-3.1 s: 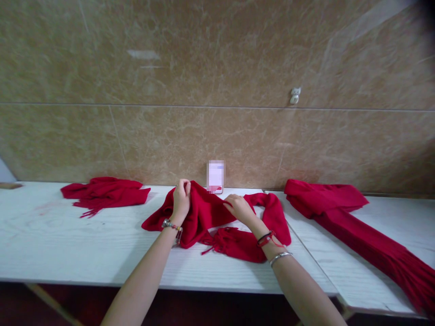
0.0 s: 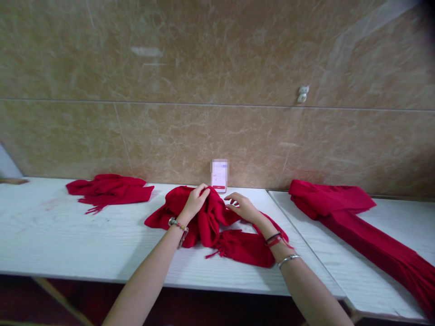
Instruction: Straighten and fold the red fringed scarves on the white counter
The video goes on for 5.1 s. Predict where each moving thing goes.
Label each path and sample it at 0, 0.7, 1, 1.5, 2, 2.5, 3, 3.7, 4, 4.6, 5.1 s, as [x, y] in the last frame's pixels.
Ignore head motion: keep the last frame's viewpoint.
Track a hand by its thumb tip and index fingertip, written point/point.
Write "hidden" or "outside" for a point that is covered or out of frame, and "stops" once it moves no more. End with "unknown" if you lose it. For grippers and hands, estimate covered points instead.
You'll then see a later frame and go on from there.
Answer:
red fringed scarf: [215, 217] [213, 212] [216, 221] [216, 221] [218, 220] [213, 210] [208, 200] [218, 216] [212, 213] [210, 200] [210, 211]
left hand: [209, 189]/[209, 194] [187, 179]/[189, 184] [216, 193]/[218, 196] [214, 191]/[216, 192] [216, 194]/[217, 196] [194, 180]/[194, 183] [170, 174]/[172, 177] [234, 216]/[237, 200] [214, 191]/[215, 194] [178, 174]/[180, 177] [197, 183]/[200, 184]
right hand: [227, 205]/[223, 200] [240, 192]/[242, 193] [228, 205]/[225, 196] [224, 209]/[220, 199] [226, 206]/[229, 204] [242, 198]/[241, 198] [266, 191]/[263, 185] [243, 203]/[241, 206] [247, 199]/[242, 198] [269, 187]/[266, 185] [243, 208]/[240, 196]

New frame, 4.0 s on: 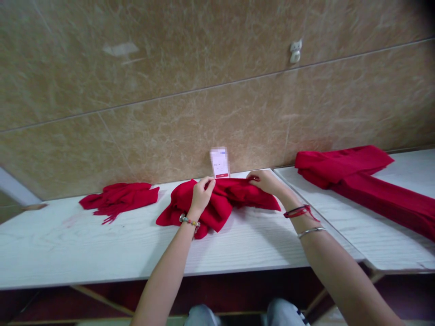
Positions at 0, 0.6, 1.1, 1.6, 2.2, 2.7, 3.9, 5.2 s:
red fringed scarf: [217, 203] [213, 191] [217, 201] [217, 195] [222, 206] [224, 201] [228, 201] [226, 209]
left hand: [215, 181]/[217, 184] [176, 171]/[179, 174] [197, 176]/[200, 177] [185, 172]/[185, 171] [219, 184]/[220, 182] [216, 185]/[217, 187] [218, 185]/[220, 185] [225, 194]/[223, 191]
right hand: [251, 183]/[246, 183] [272, 166]/[269, 165] [249, 192]/[244, 181] [272, 157]/[266, 162] [223, 194]/[221, 191] [268, 155]/[263, 162] [260, 159]/[260, 171] [227, 193]/[221, 188]

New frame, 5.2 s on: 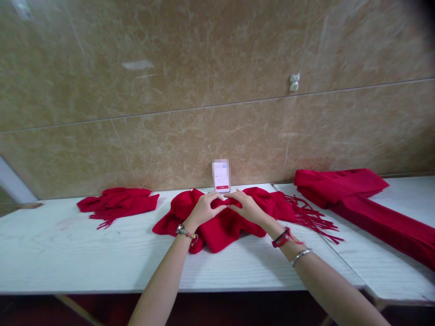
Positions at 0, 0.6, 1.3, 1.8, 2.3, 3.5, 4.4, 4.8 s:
red fringed scarf: [226, 221] [232, 213] [232, 205] [231, 217] [232, 211] [231, 211] [232, 222] [236, 207]
left hand: [226, 206]/[224, 203] [220, 199]/[219, 200] [216, 196]/[214, 195] [228, 206]/[228, 205] [215, 200]/[221, 195] [213, 196]/[215, 195] [223, 202]/[223, 200] [211, 194]/[212, 194]
right hand: [227, 205]/[222, 199] [242, 188]/[240, 178] [250, 181]/[250, 186] [229, 204]/[224, 202] [252, 182]/[250, 179] [242, 189]/[238, 179] [230, 202]/[224, 192] [252, 182]/[250, 182]

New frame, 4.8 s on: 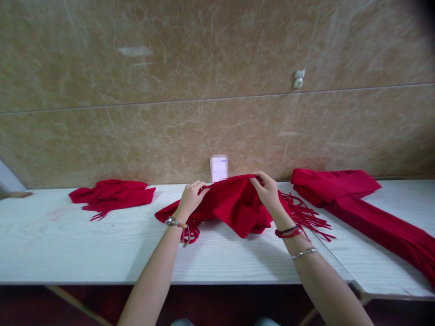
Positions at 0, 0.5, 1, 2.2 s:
red fringed scarf: [234, 203] [238, 216] [239, 207] [235, 214]
left hand: [209, 189]/[209, 189] [218, 191]/[219, 195] [214, 193]/[215, 192] [213, 188]/[215, 193]
right hand: [251, 178]/[248, 179] [227, 198]/[220, 192] [258, 174]/[255, 175] [235, 190]/[233, 178]

